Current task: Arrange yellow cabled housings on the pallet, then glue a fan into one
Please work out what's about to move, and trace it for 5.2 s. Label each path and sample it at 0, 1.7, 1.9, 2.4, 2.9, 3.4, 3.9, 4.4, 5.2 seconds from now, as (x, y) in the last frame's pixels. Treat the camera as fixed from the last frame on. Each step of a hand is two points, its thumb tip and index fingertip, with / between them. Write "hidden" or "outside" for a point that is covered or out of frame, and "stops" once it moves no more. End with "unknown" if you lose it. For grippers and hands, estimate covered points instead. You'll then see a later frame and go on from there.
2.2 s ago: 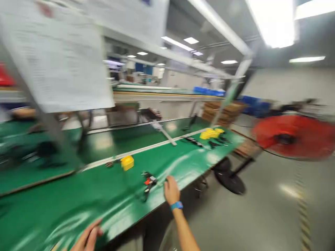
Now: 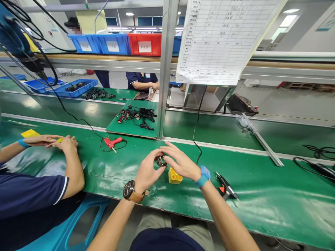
open yellow plastic housing: (175, 176) (164, 184) (165, 185) (167, 191) (168, 194) (166, 192) (161, 185) (164, 170) (170, 186)
small round fan with green board and black cable: (162, 161) (167, 185) (168, 186) (170, 190) (169, 194) (166, 191) (161, 185) (165, 170) (171, 187)
left hand: (163, 165)/(162, 152) (167, 189)/(161, 179) (165, 190)/(162, 180) (168, 195)/(164, 185) (169, 198)/(166, 187) (165, 196)/(164, 185) (159, 193)/(159, 179) (156, 190)/(151, 174) (173, 194)/(170, 176)
right hand: (164, 158)/(159, 153) (168, 185)/(167, 197) (169, 187)/(169, 199) (172, 190)/(173, 204) (169, 199)/(174, 194) (167, 197)/(165, 187) (159, 197)/(159, 180) (162, 178)/(163, 169) (171, 194)/(172, 186)

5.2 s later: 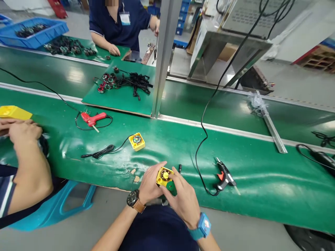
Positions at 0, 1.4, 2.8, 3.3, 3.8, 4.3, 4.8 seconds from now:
small round fan with green board and black cable: (166, 176) (164, 182) (166, 183) (166, 183) (167, 182) (166, 184) (163, 188)
black hot glue gun with orange trigger: (225, 177) (225, 177) (225, 177) (225, 177) (225, 177) (227, 174) (235, 185)
left hand: (167, 182)/(166, 162) (160, 186)/(163, 181) (165, 186)/(166, 177) (165, 186)/(167, 178) (163, 181)/(166, 179) (166, 187)/(167, 179) (160, 188)/(164, 182)
right hand: (164, 185)/(166, 175) (167, 181)/(167, 192) (168, 175)/(169, 184) (169, 179)/(169, 180) (173, 179)/(171, 177) (219, 173)/(221, 185) (231, 190)/(226, 190)

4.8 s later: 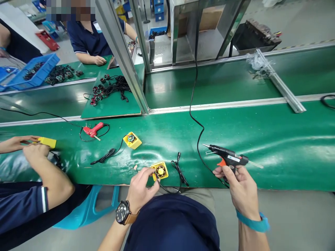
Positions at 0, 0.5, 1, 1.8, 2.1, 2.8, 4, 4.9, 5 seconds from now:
black hot glue gun with orange trigger: (229, 159) (182, 179) (180, 179) (179, 178) (179, 178) (179, 178) (179, 177) stops
right hand: (223, 165)/(224, 166) (179, 182)/(181, 182) (181, 183)/(178, 182) (180, 183)/(178, 183) (180, 183)/(178, 185) (179, 182)/(177, 181) stops

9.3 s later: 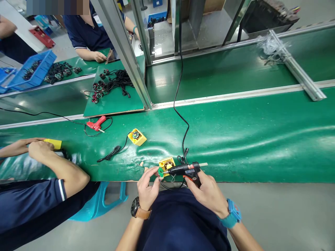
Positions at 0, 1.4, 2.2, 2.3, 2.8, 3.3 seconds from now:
small round fan with green board and black cable: (161, 172) (161, 172) (161, 172) (162, 172) (162, 173) (168, 169)
black hot glue gun with orange trigger: (188, 171) (187, 171) (189, 175) (190, 175) (213, 157) (248, 143)
left hand: (158, 174)/(159, 168) (157, 175)/(159, 168) (157, 174)/(159, 168) (158, 174)/(159, 168) (159, 174)/(162, 168) (166, 173)/(169, 165)
right hand: (188, 176)/(185, 173) (186, 176)/(185, 175) (189, 181)/(186, 176) (189, 181)/(186, 176) (210, 163)/(209, 168) (235, 146)/(233, 151)

